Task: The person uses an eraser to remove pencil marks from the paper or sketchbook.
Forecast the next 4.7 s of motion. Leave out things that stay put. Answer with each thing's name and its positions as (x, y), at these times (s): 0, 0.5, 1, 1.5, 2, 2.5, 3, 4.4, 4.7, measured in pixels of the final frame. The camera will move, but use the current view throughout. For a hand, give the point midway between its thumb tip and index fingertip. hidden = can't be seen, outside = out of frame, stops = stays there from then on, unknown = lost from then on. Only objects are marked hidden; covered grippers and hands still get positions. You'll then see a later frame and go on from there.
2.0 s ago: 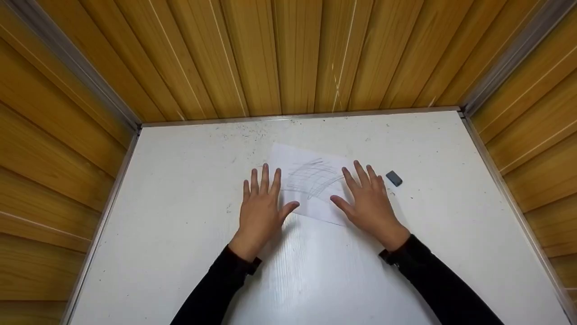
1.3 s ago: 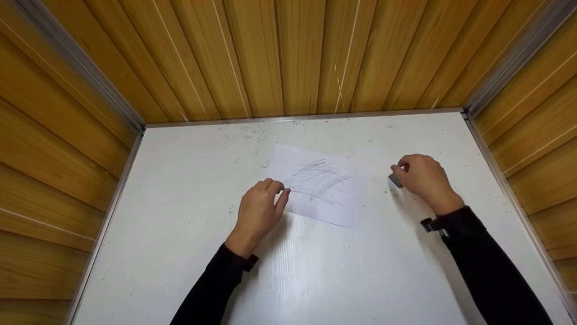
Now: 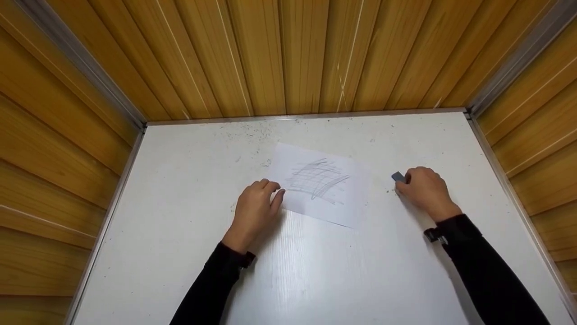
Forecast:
blue-gray eraser: (398, 178) (387, 166) (349, 170) (332, 184) (331, 187) (328, 181) stops
left hand: (285, 193) (293, 186) (324, 182) (330, 189) stops
right hand: (406, 189) (395, 175) (359, 177) (341, 189) (340, 192) (343, 187) (339, 185) (333, 190) (333, 190)

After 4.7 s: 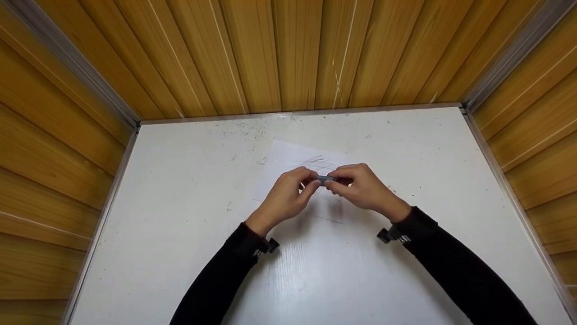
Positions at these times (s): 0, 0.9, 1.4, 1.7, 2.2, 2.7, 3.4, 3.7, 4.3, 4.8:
blue-gray eraser: (324, 180) (339, 178) (339, 182) (338, 184) (343, 185) (343, 186) (302, 178) (291, 173) (306, 171) (329, 166)
white paper with pencil marks: (312, 181) (312, 181) (312, 181) (312, 180) (311, 188) (313, 191) stops
left hand: (325, 186) (292, 169) (288, 164) (288, 168) (285, 186) (290, 193) (292, 205) unknown
right hand: (329, 188) (345, 185) (347, 190) (345, 192) (351, 192) (353, 193) (311, 184) (297, 186) (313, 180) (336, 176)

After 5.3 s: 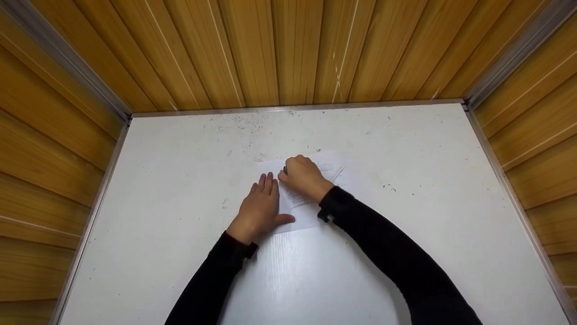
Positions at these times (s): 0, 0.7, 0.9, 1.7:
blue-gray eraser: (286, 170) (326, 160) (300, 162) (339, 159)
right hand: (294, 180) (330, 170) (307, 172) (343, 169)

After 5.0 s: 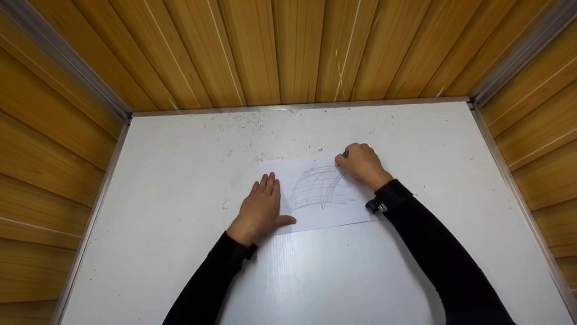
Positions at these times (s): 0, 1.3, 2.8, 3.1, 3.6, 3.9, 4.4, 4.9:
blue-gray eraser: (345, 154) (338, 152) (289, 161) (299, 159) (343, 154) (308, 159) (316, 160) (334, 158)
right hand: (349, 165) (340, 163) (295, 168) (304, 167) (347, 163) (314, 167) (322, 169) (338, 166)

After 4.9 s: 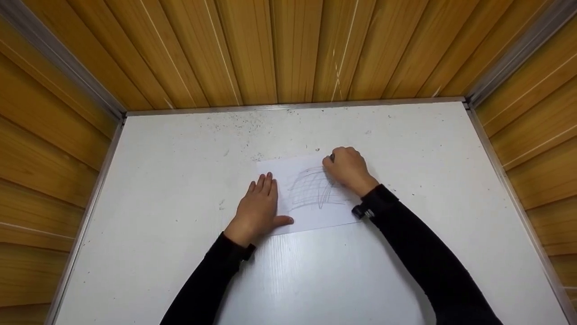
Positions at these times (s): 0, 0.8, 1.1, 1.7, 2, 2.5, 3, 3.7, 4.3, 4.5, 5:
blue-gray eraser: (332, 158) (322, 162) (339, 160) (292, 167) (322, 163) (331, 161) (293, 166) (328, 159) (308, 165) (337, 161) (314, 164)
right hand: (335, 166) (325, 171) (342, 169) (297, 175) (326, 172) (334, 170) (299, 175) (332, 169) (313, 174) (340, 170) (319, 173)

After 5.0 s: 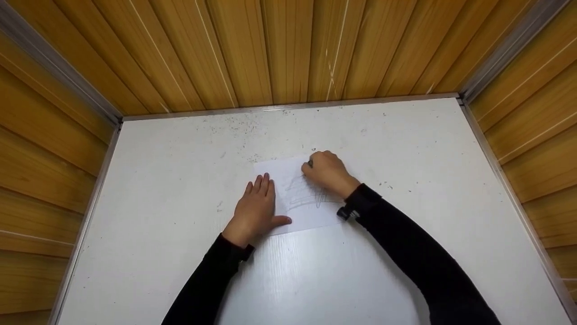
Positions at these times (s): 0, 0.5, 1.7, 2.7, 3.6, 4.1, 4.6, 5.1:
blue-gray eraser: (310, 163) (296, 169) (292, 168) (283, 171) (328, 163) (293, 169) (346, 162) (288, 165)
right hand: (315, 173) (303, 178) (298, 177) (288, 179) (331, 171) (300, 177) (350, 170) (294, 172)

